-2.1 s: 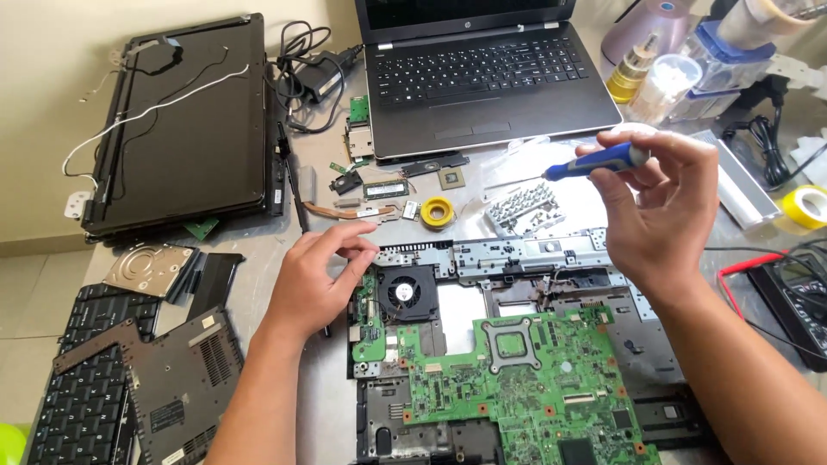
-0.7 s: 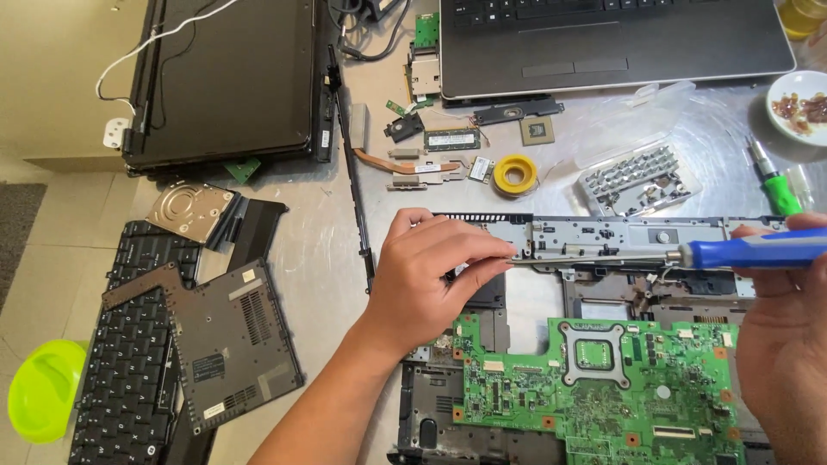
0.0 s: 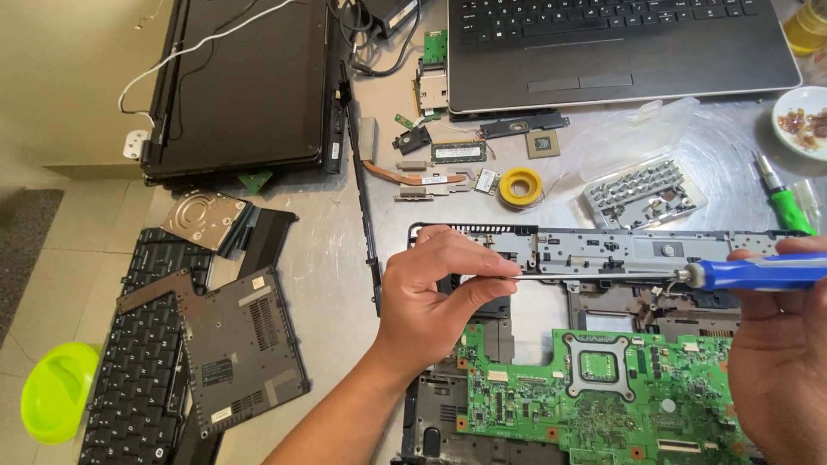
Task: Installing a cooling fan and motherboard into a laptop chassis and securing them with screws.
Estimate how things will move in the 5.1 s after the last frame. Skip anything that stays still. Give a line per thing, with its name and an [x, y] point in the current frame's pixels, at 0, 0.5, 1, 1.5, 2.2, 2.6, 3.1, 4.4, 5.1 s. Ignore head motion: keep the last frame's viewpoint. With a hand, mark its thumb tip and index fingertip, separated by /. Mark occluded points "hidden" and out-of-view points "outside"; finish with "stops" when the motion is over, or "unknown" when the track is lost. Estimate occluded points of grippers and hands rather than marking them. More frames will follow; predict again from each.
blue-handled screwdriver: [708, 274] [688, 272] [704, 298] [657, 316] [560, 329] [550, 331] [552, 320] [537, 298] [547, 300]
left hand: [513, 280]/[510, 270] [504, 277]/[502, 262] [494, 303]/[493, 283] [493, 310]/[488, 294] [496, 314]/[493, 299] [497, 315]/[492, 300] [499, 314]/[495, 299] [499, 314]/[496, 297] [490, 299]/[494, 289]
right hand: [825, 281]/[801, 254] [789, 270]/[765, 260] [816, 301]/[778, 284] [759, 331]/[732, 294] [599, 367]/[660, 317] [614, 343]/[649, 312] [567, 333]/[640, 291] [587, 297]/[594, 260] [573, 289]/[618, 254]

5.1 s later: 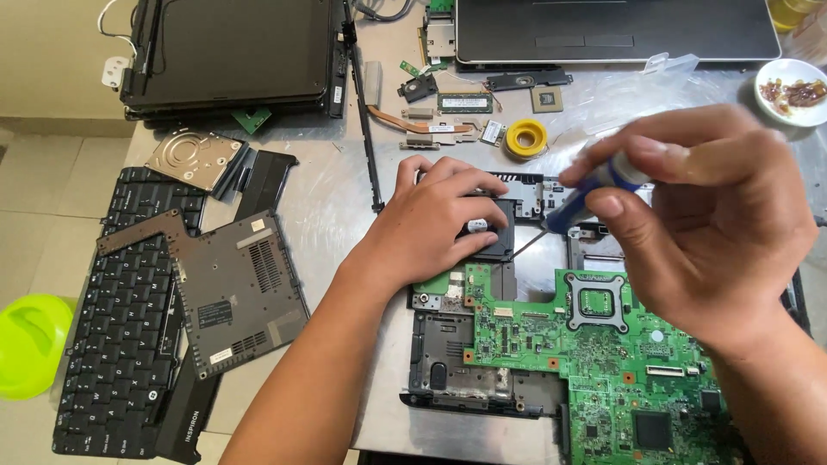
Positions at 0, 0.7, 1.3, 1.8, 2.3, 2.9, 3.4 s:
blue-handled screwdriver: [575, 209] [576, 218] [565, 211] [576, 218] outside outside outside
left hand: [494, 240]/[498, 232] [444, 178]/[461, 167] [451, 183]/[463, 175] [449, 187]/[458, 177] [459, 195]/[462, 167] [460, 203]/[464, 177] [461, 203]/[465, 179]
right hand: [602, 196]/[649, 158] [590, 211]/[669, 174] [604, 205]/[662, 173] [577, 221]/[654, 168] outside outside outside

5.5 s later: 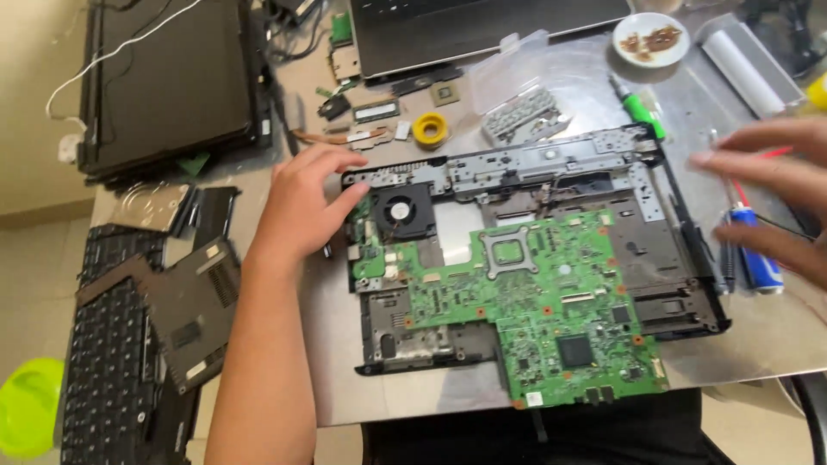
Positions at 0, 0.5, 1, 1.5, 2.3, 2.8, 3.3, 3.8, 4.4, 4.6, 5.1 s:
green laptop motherboard: [543, 294] [529, 292] [535, 290] [543, 296] [529, 275] [504, 248] [496, 245] [504, 255] [514, 267] [515, 272] [516, 276]
left hand: [362, 185]/[365, 166] [344, 209]/[354, 213] [356, 230]/[359, 236] [377, 219]/[376, 223] [375, 213]/[381, 215] [374, 215]/[378, 220] [362, 258]/[360, 203] [367, 268]/[365, 213] [366, 249]/[362, 220] stops

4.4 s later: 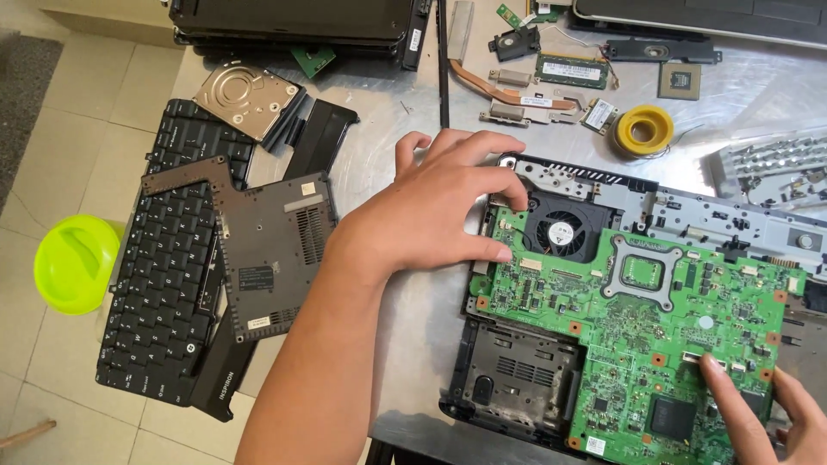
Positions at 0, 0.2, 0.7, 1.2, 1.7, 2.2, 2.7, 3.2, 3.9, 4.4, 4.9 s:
green laptop motherboard: [650, 333] [648, 339] [647, 343] [645, 339] [646, 341] [640, 343] [633, 335] [643, 350] stops
left hand: [505, 265]/[513, 226] [507, 259]/[514, 225] [507, 261]/[514, 230] [509, 248]/[514, 229] [507, 246]/[509, 228] [511, 261]/[505, 227] [513, 260]/[507, 221] [490, 218]/[520, 211] [485, 222]/[530, 190] [499, 225]/[529, 185] [500, 229]/[533, 192]
right hand: [703, 395]/[716, 344] [703, 385]/[729, 345] [701, 419]/[704, 361] [638, 451]/[691, 359] [658, 424]/[694, 341] [577, 398]/[548, 285] [566, 384]/[546, 288] [528, 253]/[528, 224] [514, 239]/[517, 230] [505, 235]/[523, 235] [506, 230]/[522, 233]

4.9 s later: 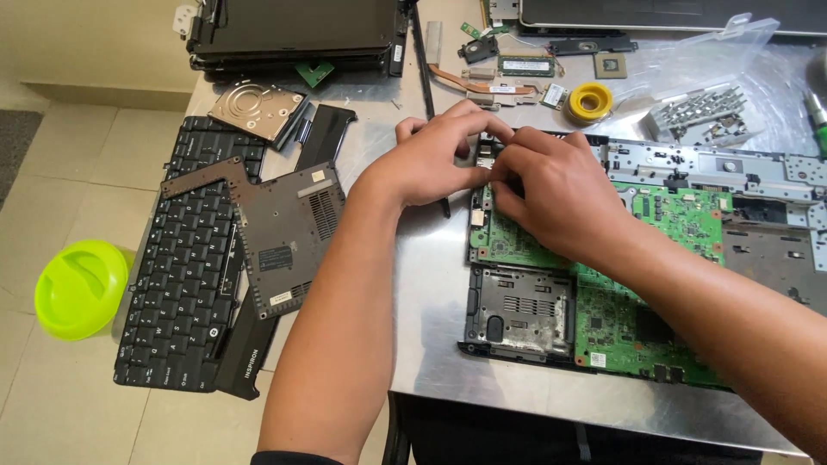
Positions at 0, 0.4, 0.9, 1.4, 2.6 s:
green laptop motherboard: [627, 278] [627, 278] [614, 262] [624, 264] [612, 268]
left hand: [490, 177]/[512, 142] [490, 165]/[515, 148] [505, 172]/[514, 129] [608, 301]/[626, 210] [684, 354]/[717, 263]
right hand: [494, 182]/[508, 181] [606, 243]/[608, 213] [633, 322]/[636, 276] [685, 354]/[677, 236] [719, 314]/[734, 261]

